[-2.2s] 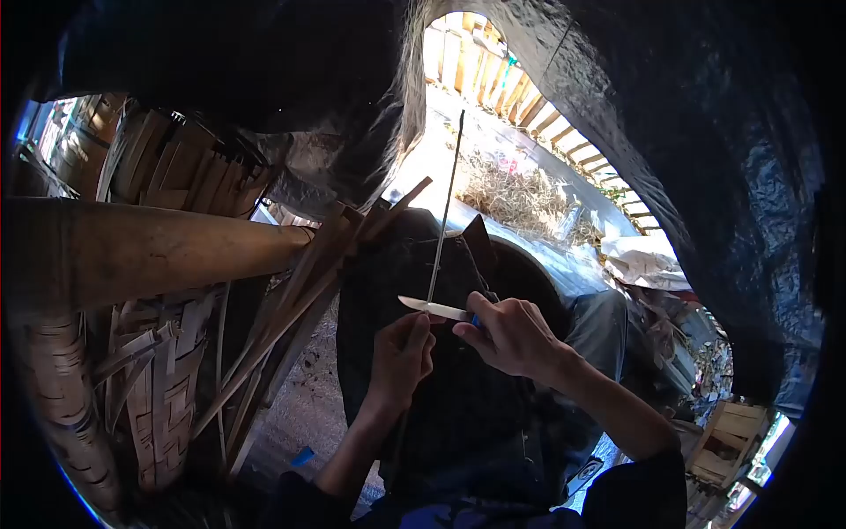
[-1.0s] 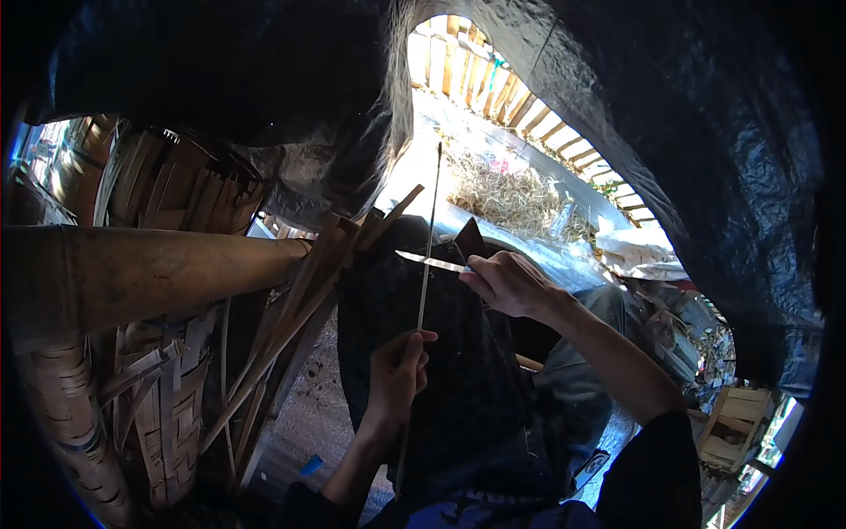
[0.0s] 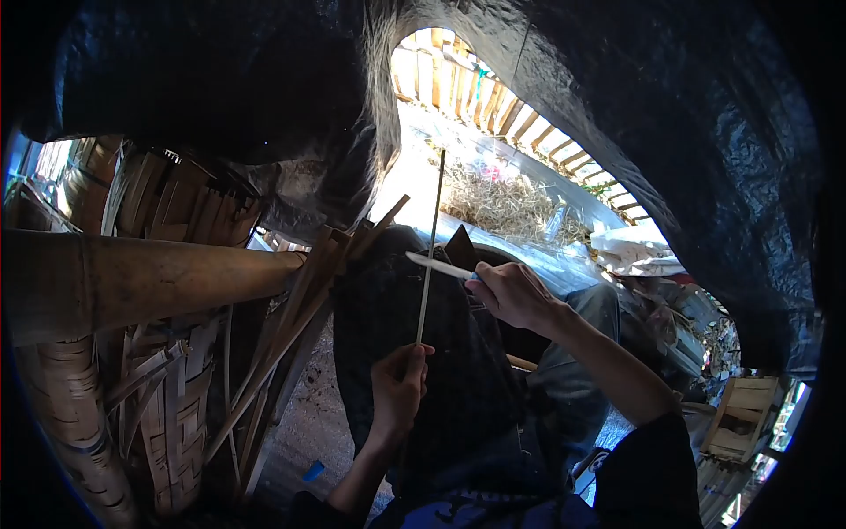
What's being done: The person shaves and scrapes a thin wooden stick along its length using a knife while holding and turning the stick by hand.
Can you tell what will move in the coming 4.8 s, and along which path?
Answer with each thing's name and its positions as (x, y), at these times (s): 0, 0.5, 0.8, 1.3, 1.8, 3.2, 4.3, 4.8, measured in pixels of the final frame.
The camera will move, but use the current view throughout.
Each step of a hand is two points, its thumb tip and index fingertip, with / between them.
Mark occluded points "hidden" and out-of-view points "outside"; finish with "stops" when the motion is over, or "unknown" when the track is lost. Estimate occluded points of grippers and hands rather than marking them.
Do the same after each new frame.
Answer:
thin bamboo stick: (424, 302) (413, 295) (422, 304) (413, 295) (402, 300) (399, 301) (432, 304) (428, 301)
knife with blue handle: (464, 274) (461, 250) (471, 229) (450, 266) (433, 283) (427, 259) (491, 179) (471, 243)
left hand: (423, 348)/(435, 352) (410, 339)/(424, 343) (417, 350)/(429, 353) (409, 342)/(423, 343) (403, 342)/(418, 344) (401, 340)/(418, 342) (425, 357)/(437, 355) (427, 350)/(438, 347)
right hand: (471, 282)/(488, 281) (465, 257)/(480, 266) (473, 236)/(485, 242) (459, 276)/(472, 284) (440, 291)/(461, 286) (436, 266)/(447, 257) (482, 180)/(494, 191) (445, 264)/(448, 269)

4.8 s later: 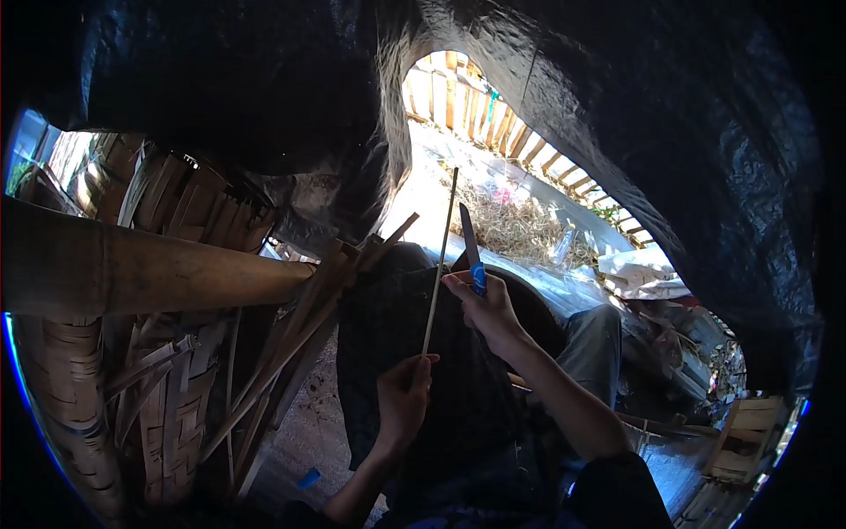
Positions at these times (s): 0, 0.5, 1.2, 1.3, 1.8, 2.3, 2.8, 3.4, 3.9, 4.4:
thin bamboo stick: (431, 315) (431, 318) (437, 318) (440, 318) (437, 319) (419, 307) (427, 309) (421, 311) (423, 299) (432, 300)
knife with blue handle: (475, 261) (483, 254) (466, 254) (479, 254) (465, 269) (464, 301) (460, 315) (456, 230) (488, 266) (456, 325)
left hand: (427, 361)/(439, 360) (429, 359)/(439, 357) (431, 360)/(439, 355) (436, 360)/(444, 355) (434, 358)/(438, 349) (414, 339)/(431, 344) (423, 347)/(439, 347) (414, 351)/(433, 355) (420, 335)/(432, 336) (428, 336)/(441, 339)
right hand: (449, 280)/(452, 286) (461, 277)/(463, 281) (447, 279)/(450, 283) (460, 278)/(461, 281) (439, 293)/(443, 286) (468, 315)/(477, 317) (468, 326)/(487, 318) (461, 238)/(475, 240) (494, 266)/(500, 284) (463, 336)/(486, 327)

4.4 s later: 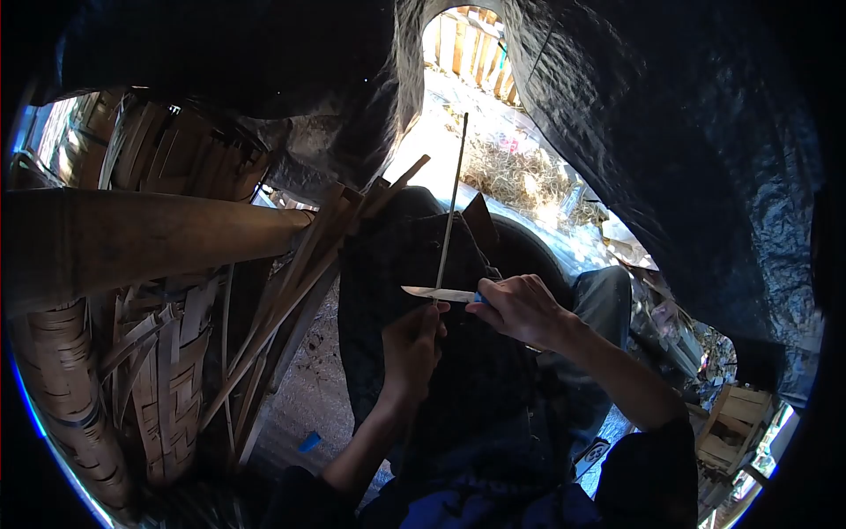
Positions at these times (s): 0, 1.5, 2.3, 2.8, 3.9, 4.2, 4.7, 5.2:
thin bamboo stick: (442, 268) (436, 286) (443, 270) (446, 270) (443, 269) (443, 260) (436, 261) (435, 267)
knife with blue handle: (464, 296) (466, 284) (492, 246) (474, 293) (474, 202) (504, 124) (464, 291) (459, 294)
left hand: (435, 308)/(448, 311) (431, 316)/(445, 320) (433, 313)/(439, 312) (448, 312)/(443, 305) (443, 313)/(440, 307) (439, 306)/(440, 302) (430, 302)/(440, 295) (431, 312)/(436, 303)
right hand: (471, 309)/(495, 300) (470, 293)/(490, 291) (501, 250)/(509, 261) (481, 302)/(496, 303) (482, 213)/(495, 208) (501, 129)/(511, 152) (473, 303)/(488, 305) (463, 304)/(489, 301)

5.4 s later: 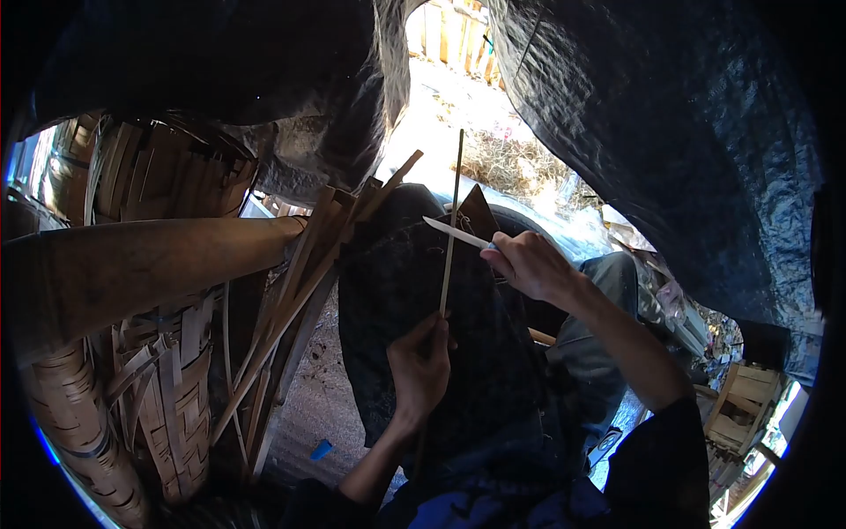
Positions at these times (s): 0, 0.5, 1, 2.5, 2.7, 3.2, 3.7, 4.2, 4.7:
knife with blue handle: (480, 243) (514, 172) (482, 293) (460, 232) (474, 179) (487, 271) (472, 290) (467, 288) (461, 287)
right hand: (485, 255)/(505, 254) (505, 167)/(507, 180) (488, 305)/(510, 311) (466, 247)/(491, 246) (472, 188)/(482, 190) (498, 273)/(516, 285) (476, 301)/(508, 298) (468, 300)/(502, 295) (462, 299)/(498, 293)

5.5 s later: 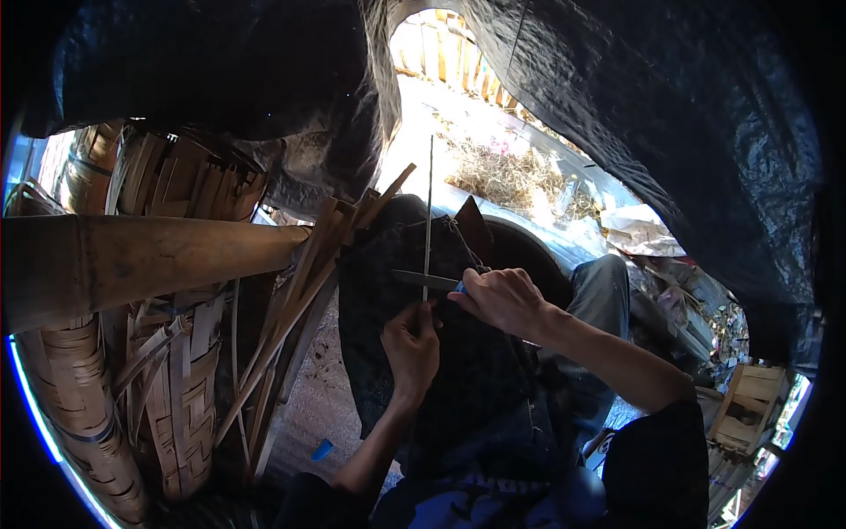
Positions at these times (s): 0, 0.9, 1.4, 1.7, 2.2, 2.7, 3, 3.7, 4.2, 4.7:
thin bamboo stick: (426, 275) (431, 272) (422, 278) (427, 280) (433, 280) (423, 268) (426, 272) (408, 277) (418, 281) (445, 287)
knife with blue handle: (451, 284) (459, 284) (451, 262) (449, 237) (461, 166) (481, 232) (453, 293) (434, 202) (456, 169) (506, 133)
left hand: (424, 305)/(434, 307) (429, 309)/(438, 309) (425, 313)/(434, 313) (428, 316)/(440, 317) (432, 323)/(446, 325) (418, 308)/(437, 313) (420, 307)/(435, 313) (409, 314)/(425, 315) (416, 317)/(431, 320) (437, 347)/(450, 352)
right hand: (454, 296)/(484, 290) (465, 297)/(488, 297) (453, 271)/(480, 264) (453, 248)/(478, 240) (461, 174)/(482, 180) (489, 233)/(501, 245) (462, 305)/(481, 298) (439, 210)/(456, 202) (455, 175)/(471, 179) (504, 136)/(511, 154)

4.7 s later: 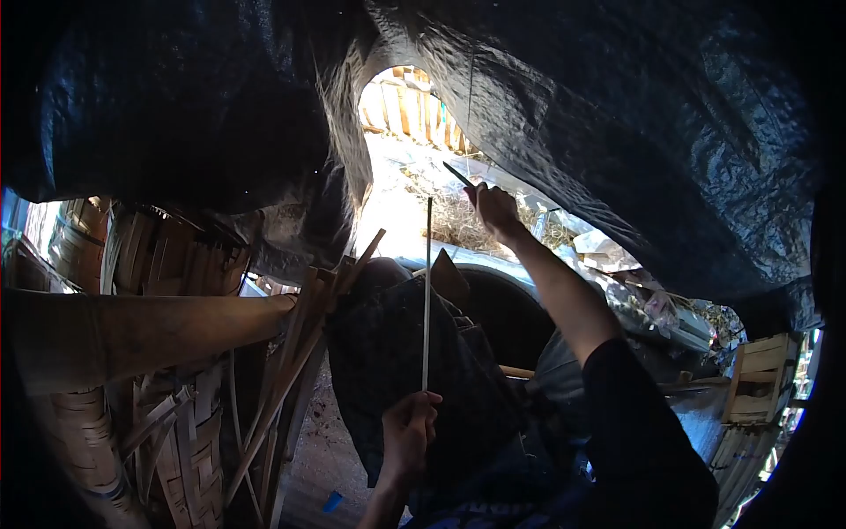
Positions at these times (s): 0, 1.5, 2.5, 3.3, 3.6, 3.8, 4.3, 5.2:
thin bamboo stick: (426, 341) (404, 335) (509, 400) (600, 371) (606, 364) (613, 352) (671, 342) (639, 361)
knife with blue handle: (469, 185) (428, 262) (659, 177) (710, 222) (703, 239) (710, 230) (751, 258) (710, 372)
left hand: (425, 395)/(438, 398) (411, 381)/(411, 374) (466, 461)/(454, 446) (530, 451)/(522, 431) (539, 448)/(533, 431) (540, 446)/(536, 430) (604, 419)/(605, 401) (683, 359)/(681, 353)
right hand: (468, 189)/(476, 204) (405, 287)/(407, 290) (637, 197)/(607, 198) (691, 232)/(674, 240) (681, 264)/(666, 259) (685, 243)/(674, 239) (734, 266)/(726, 263) (702, 385)/(714, 369)

